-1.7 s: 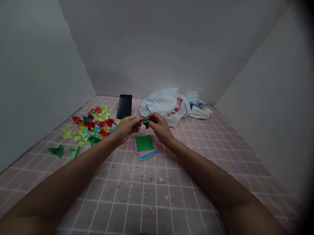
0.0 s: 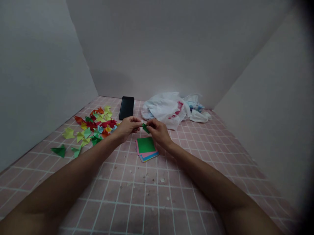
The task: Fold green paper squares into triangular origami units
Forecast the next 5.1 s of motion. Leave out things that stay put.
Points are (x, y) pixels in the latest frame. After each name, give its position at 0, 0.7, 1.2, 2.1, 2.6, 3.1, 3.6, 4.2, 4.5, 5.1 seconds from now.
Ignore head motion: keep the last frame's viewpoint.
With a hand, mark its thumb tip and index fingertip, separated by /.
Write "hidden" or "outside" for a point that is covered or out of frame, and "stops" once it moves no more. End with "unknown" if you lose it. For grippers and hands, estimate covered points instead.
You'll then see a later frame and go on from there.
folded green origami unit: (146, 128) (141, 131) (138, 131) (143, 130) (144, 128) (145, 127) (143, 132) stops
left hand: (143, 124)/(140, 123) (132, 116)/(130, 114) (128, 112)/(125, 109) (129, 113)/(127, 110) (129, 113)/(128, 110) (135, 118)/(136, 117) (135, 123)/(139, 123) (134, 119)/(137, 119) stops
right hand: (147, 127)/(147, 128) (143, 129)/(142, 128) (143, 129)/(141, 131) (148, 130)/(146, 132) (151, 127)/(147, 126) (151, 129)/(149, 129) (144, 128)/(141, 129) (144, 130)/(143, 131) stops

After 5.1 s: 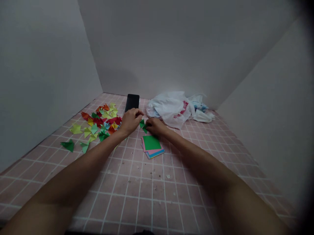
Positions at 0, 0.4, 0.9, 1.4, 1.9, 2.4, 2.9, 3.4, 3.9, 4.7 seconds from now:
left hand: (140, 116)/(144, 116) (142, 125)/(144, 127) (141, 126)/(143, 128) (141, 125)/(143, 127) (141, 126)/(143, 126) (140, 125)/(143, 126) (143, 125)/(143, 127) (142, 121)/(142, 125) unknown

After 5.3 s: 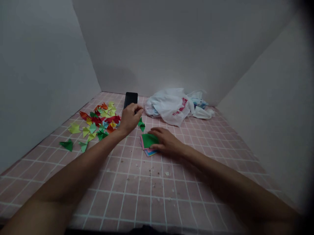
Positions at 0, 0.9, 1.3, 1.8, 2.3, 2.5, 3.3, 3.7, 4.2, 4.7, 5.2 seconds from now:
stack of colored paper squares: (150, 146) (150, 158) (151, 156) (155, 159) stops
green paper square: (150, 140) (147, 152) (150, 153) (153, 151) (155, 150) (155, 148) (152, 153) (152, 153) (153, 151) (152, 148) (149, 142)
left hand: (143, 111)/(144, 113) (155, 154)/(154, 151) (154, 160)/(154, 153) (151, 155)/(153, 152) (151, 157)/(151, 156) (152, 156)/(152, 155) (150, 160)/(152, 154) (150, 161)/(152, 156) (150, 156)/(148, 158) (148, 146)/(147, 147) (149, 144)/(143, 145)
right hand: (149, 146)/(147, 134) (155, 158)/(151, 155) (157, 155)/(152, 156) (161, 153)/(157, 154) (162, 151)/(161, 155) (162, 150)/(159, 152) (159, 162)/(156, 154) (162, 159)/(156, 156) (160, 156)/(156, 156) (161, 150)/(159, 152) (153, 145)/(154, 142)

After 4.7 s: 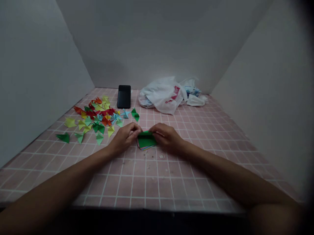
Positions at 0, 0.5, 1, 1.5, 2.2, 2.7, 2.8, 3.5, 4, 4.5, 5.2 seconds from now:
green paper square: (146, 134) (141, 128) (142, 130) (144, 133) (142, 130) (142, 130) (143, 131) (139, 129) (142, 132) (142, 133) (142, 130)
left hand: (140, 131)/(139, 133) (140, 128)/(135, 130) (140, 130)/(136, 130) (134, 130)/(134, 131) (136, 126)/(132, 136) (139, 130)/(133, 134) (137, 128)/(132, 136) (136, 127)/(133, 132) (138, 129)/(136, 132) (136, 131)/(136, 129) (137, 130)/(140, 129)
right hand: (153, 134)/(151, 137) (143, 129)/(145, 128) (145, 131)/(144, 128) (148, 130)/(147, 130) (146, 127)/(148, 135) (145, 130)/(145, 131) (145, 129)/(145, 131) (148, 122)/(148, 127) (144, 130)/(142, 132) (146, 132)/(144, 129) (150, 131)/(143, 131)

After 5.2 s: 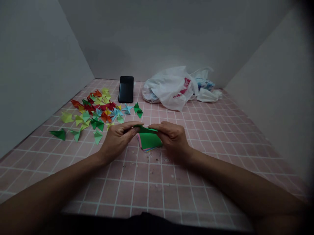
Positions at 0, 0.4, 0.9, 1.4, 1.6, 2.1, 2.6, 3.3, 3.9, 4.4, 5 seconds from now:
green paper square: (145, 129) (146, 124) (145, 126) (145, 129) (145, 130) (145, 130) (144, 130) (144, 130) (146, 135) (146, 140) (146, 139)
left hand: (140, 129)/(143, 128) (140, 128)/(143, 127) (139, 129)/(137, 134) (139, 129)/(133, 133) (139, 129)/(133, 133) (138, 129)/(131, 134) (137, 129)/(131, 133) (138, 129)/(131, 131) (141, 132)/(142, 133) (145, 138)/(142, 142) (145, 137)/(139, 142)
right hand: (155, 132)/(146, 130) (151, 130)/(148, 127) (151, 130)/(157, 135) (151, 130)/(158, 136) (152, 131)/(159, 136) (151, 131)/(159, 134) (151, 131)/(152, 124) (151, 131)/(153, 131) (150, 133)/(152, 133) (149, 132)/(151, 135) (147, 131)/(151, 139)

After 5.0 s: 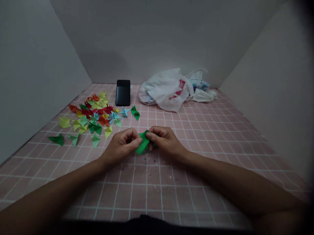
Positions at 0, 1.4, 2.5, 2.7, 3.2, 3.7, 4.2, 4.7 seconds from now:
green paper square: (143, 142) (143, 136) (145, 136) (143, 131) (141, 138) (144, 135) (143, 139) (141, 133)
left hand: (142, 139)/(137, 144) (141, 134)/(138, 144) (142, 141)/(136, 148) (137, 131)/(135, 139) (146, 142)/(139, 141) (145, 139)/(139, 143) (141, 134)/(138, 141) (140, 131)/(135, 133)
right hand: (143, 134)/(148, 141) (143, 133)/(145, 143) (148, 128)/(152, 136) (149, 127)/(153, 133) (146, 134)/(149, 138) (143, 136)/(148, 139) (144, 134)/(148, 139) (143, 132)/(147, 131)

